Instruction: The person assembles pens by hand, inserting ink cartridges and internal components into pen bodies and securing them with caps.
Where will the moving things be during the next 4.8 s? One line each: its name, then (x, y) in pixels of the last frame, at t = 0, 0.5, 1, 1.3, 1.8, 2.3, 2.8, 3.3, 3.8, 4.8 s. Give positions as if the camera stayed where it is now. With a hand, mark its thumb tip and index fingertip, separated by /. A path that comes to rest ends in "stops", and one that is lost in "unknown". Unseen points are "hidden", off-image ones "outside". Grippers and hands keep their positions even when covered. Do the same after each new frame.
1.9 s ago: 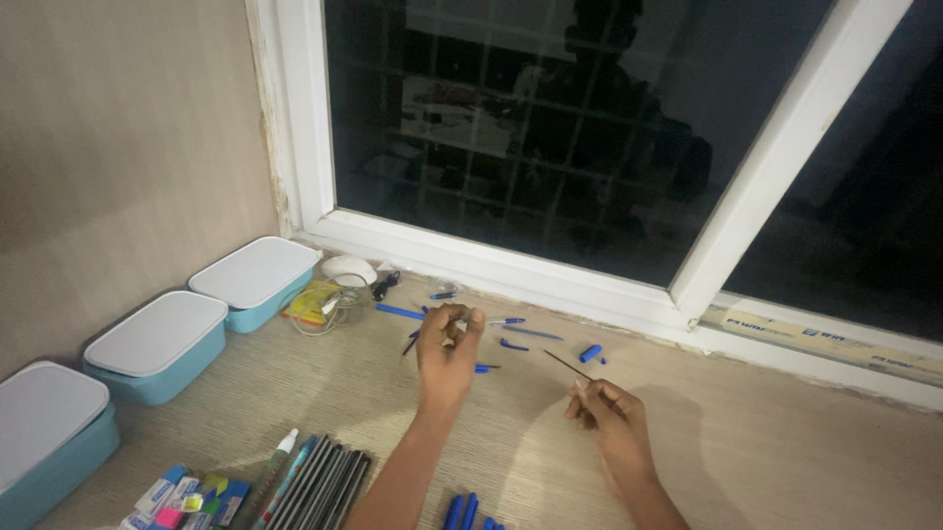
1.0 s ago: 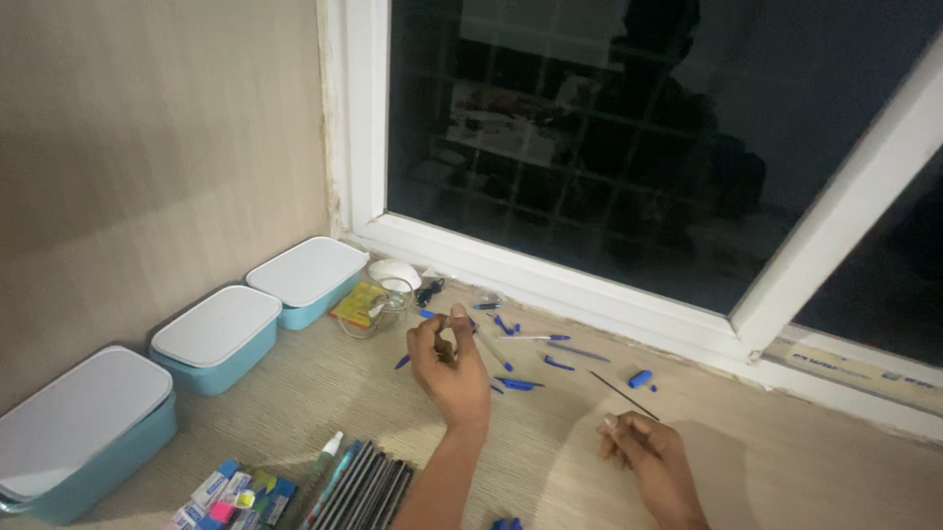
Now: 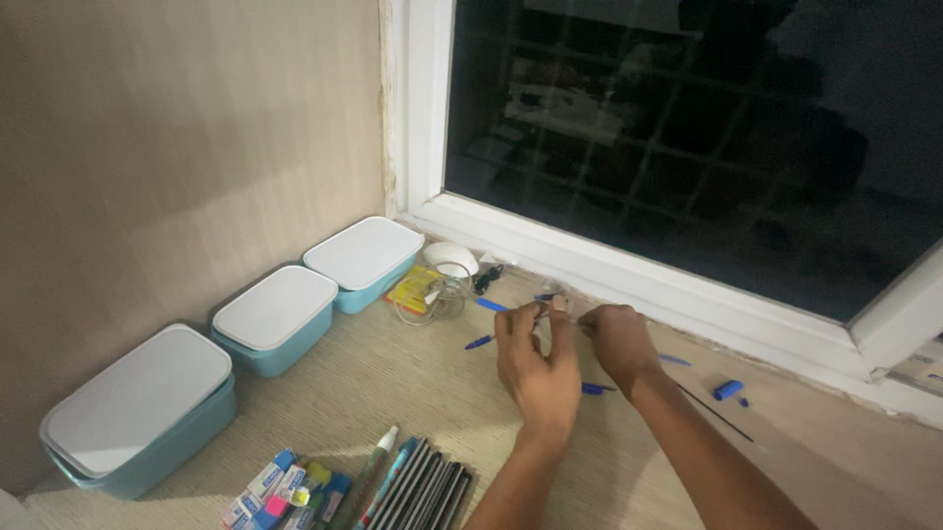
translucent pen barrel with blue end: (566, 319) (610, 355) (662, 390) (662, 395) (656, 401) (656, 410) (649, 403) stops
white ink refill with blue tip: (644, 343) (662, 345) (690, 402) (693, 408) (684, 413) hidden hidden hidden hidden hidden
left hand: (561, 312)/(548, 311) (607, 344)/(610, 325) (637, 401)/(673, 381) (662, 416)/(682, 394) (661, 418)/(677, 397) (669, 422)/(682, 409) (645, 410)/(665, 393) (665, 416)/(677, 409) stops
right hand: (590, 324)/(582, 323) (668, 335)/(655, 341) (692, 416)/(686, 404) (691, 419)/(685, 405) (683, 420)/(677, 408) (692, 408)/(670, 427) (685, 414)/(667, 412) (691, 407)/(676, 441) (680, 423)/(677, 404) (683, 412)/(669, 427)

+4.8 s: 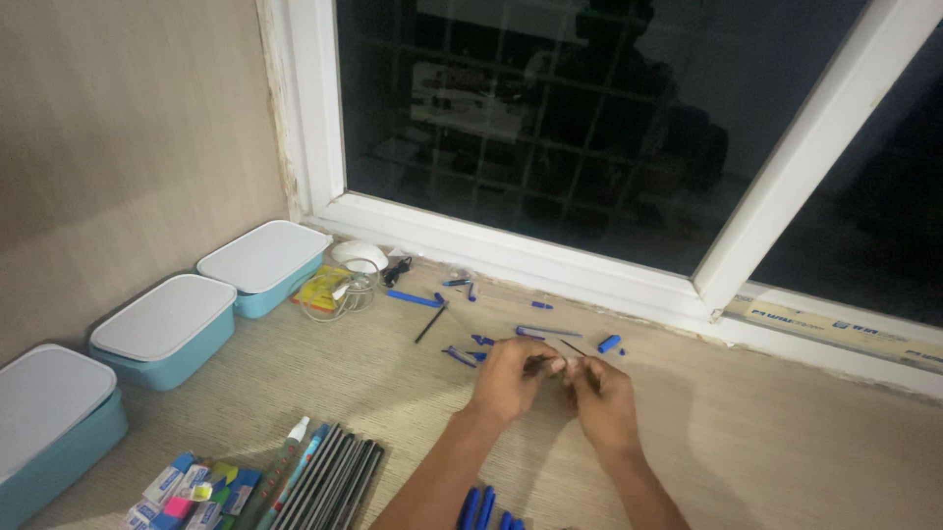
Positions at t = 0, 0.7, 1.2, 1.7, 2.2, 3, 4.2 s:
left hand: (556, 366)/(562, 360) (556, 363)/(555, 366) (550, 360)/(556, 355) (555, 364)/(554, 349) (548, 360)/(553, 350) (546, 364)/(550, 344) (545, 359)/(542, 343)

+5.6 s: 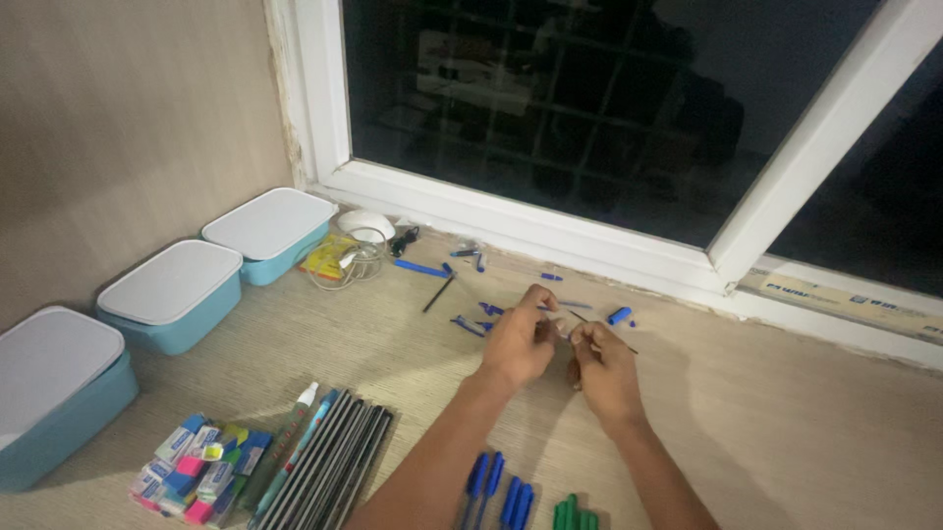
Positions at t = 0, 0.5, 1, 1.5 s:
translucent pen barrel with blue end: (558, 322) (560, 321) (560, 320) (560, 292)
left hand: (548, 335)/(549, 310) (556, 331)/(553, 306) (556, 336)/(559, 310) (539, 303)/(526, 278)

